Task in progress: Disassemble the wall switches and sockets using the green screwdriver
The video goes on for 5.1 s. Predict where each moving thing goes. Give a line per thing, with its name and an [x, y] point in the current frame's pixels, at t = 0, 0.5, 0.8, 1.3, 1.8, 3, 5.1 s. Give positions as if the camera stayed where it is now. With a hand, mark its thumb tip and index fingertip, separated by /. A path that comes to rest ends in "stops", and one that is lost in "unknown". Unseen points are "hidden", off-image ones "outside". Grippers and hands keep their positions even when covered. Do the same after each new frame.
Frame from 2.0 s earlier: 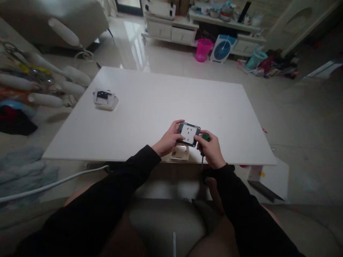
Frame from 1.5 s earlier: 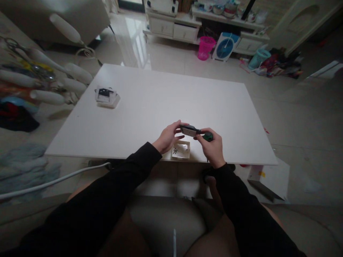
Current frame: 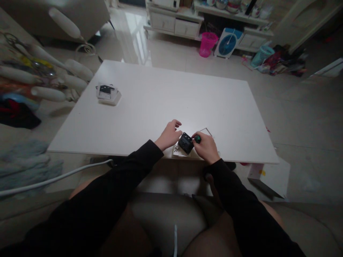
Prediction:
green screwdriver: [199, 141] [196, 142] [206, 139] [204, 141] [205, 139] [198, 142] [136, 124]
black socket module with white face: [186, 143] [184, 144] [186, 145] [186, 145] [185, 140] [184, 136] [121, 115]
white mounting box: [182, 150] [182, 150] [182, 150] [183, 150] [185, 147] [183, 146] [121, 122]
white square trim frame: [204, 136] [204, 136] [204, 136] [204, 136] [202, 137] [183, 142] [118, 117]
left hand: [179, 133]/[181, 126] [173, 147]/[178, 147] [172, 147]/[177, 148] [173, 148]/[177, 147] [175, 147]/[175, 145] [174, 148]/[175, 137] unknown
right hand: [194, 141]/[191, 139] [193, 143]/[192, 143] [204, 141]/[203, 141] [203, 142]/[204, 139] [201, 141]/[204, 141] [193, 141]/[191, 142] [131, 128]/[134, 126]

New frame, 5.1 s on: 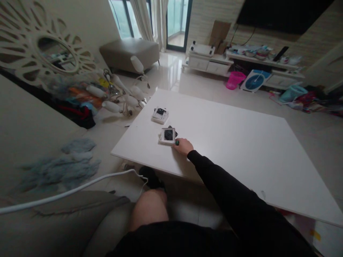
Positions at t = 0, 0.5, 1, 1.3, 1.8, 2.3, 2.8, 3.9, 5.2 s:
green screwdriver: [177, 143] [160, 139] [234, 161] [254, 168] [240, 151] [184, 141] [180, 142] [183, 141] [179, 148]
black socket module with white face: [170, 133] [150, 130] stops
white mounting box: [167, 139] [148, 135] stops
white square trim frame: [168, 135] [148, 131] stops
right hand: [173, 146]/[175, 144] [159, 143]/[156, 137] [228, 152]/[229, 144] [246, 156]/[248, 155] [241, 154]/[239, 150] [225, 168]/[222, 166] [216, 186]/[211, 180] [218, 184]/[213, 177] [219, 184]/[213, 177]

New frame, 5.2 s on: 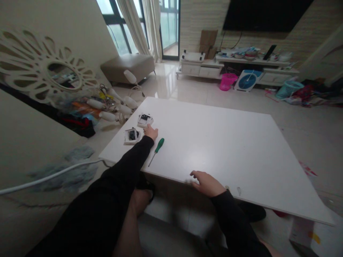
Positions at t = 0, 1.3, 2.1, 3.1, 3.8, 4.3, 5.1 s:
white mounting box: [145, 123] [192, 145] [197, 160] [201, 165] stops
white square trim frame: [144, 119] [190, 140] [196, 156] [200, 159] [200, 159] [205, 150] [222, 163]
black switch module: [145, 118] [192, 139] [198, 154] [203, 158] [204, 161] stops
left hand: [156, 130]/[149, 127] [187, 153]/[187, 149] [190, 161]/[188, 156] [195, 177]/[196, 169] [196, 179]/[195, 170] stops
right hand: [193, 182]/[190, 176] [198, 179]/[195, 172] [203, 172]/[202, 165] [202, 174]/[203, 169] [203, 169]/[202, 167] [213, 157]/[208, 155] [232, 170]/[227, 166]

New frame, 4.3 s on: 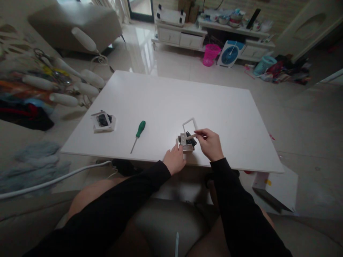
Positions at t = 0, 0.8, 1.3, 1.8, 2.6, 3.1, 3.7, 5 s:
white square trim frame: [190, 128] [206, 139] [205, 145] stops
right hand: [198, 135]/[193, 133] [216, 144]/[211, 141] [206, 144]/[205, 142] [195, 147]/[193, 147] [193, 148]/[192, 150] [189, 147]/[187, 144] [186, 148]/[185, 151] [188, 148]/[185, 144]

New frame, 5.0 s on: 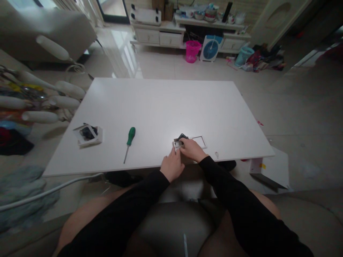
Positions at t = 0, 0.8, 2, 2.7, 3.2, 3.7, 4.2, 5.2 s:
white mounting box: [178, 146] [178, 146] [178, 146] [178, 146] [178, 146] [178, 146] [178, 146] [185, 144]
black switch module: [182, 139] [182, 139] [177, 141] [194, 131] [194, 128] stops
white switch rocker covers: [179, 143] [202, 143] hidden [199, 143] stops
left hand: [181, 163]/[180, 151] [172, 153]/[171, 153] [168, 153]/[168, 153] [168, 152]/[168, 153] [168, 153]/[168, 153] [169, 153]/[168, 153] [171, 149]/[169, 147] [170, 145]/[169, 144]
right hand: [182, 147]/[179, 144] [206, 139]/[206, 141] [185, 140]/[185, 144] [198, 131]/[200, 134] [198, 135]/[200, 132] [194, 152]/[191, 143] [190, 148]/[189, 144] [186, 151]/[185, 148]

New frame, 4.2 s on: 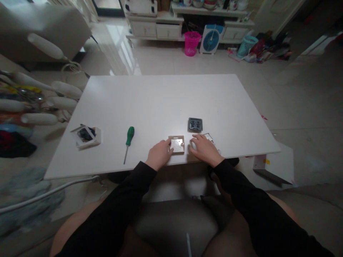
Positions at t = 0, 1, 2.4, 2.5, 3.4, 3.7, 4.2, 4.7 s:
left hand: [172, 149]/[170, 146] [171, 144]/[169, 143] [166, 151]/[169, 151] [167, 150]/[168, 151] [169, 151]/[168, 153] [169, 151]/[169, 154] [167, 153]/[169, 155] [173, 147]/[175, 147]
right hand: [191, 147]/[190, 142] [187, 150]/[186, 147] [186, 153]/[185, 151] stops

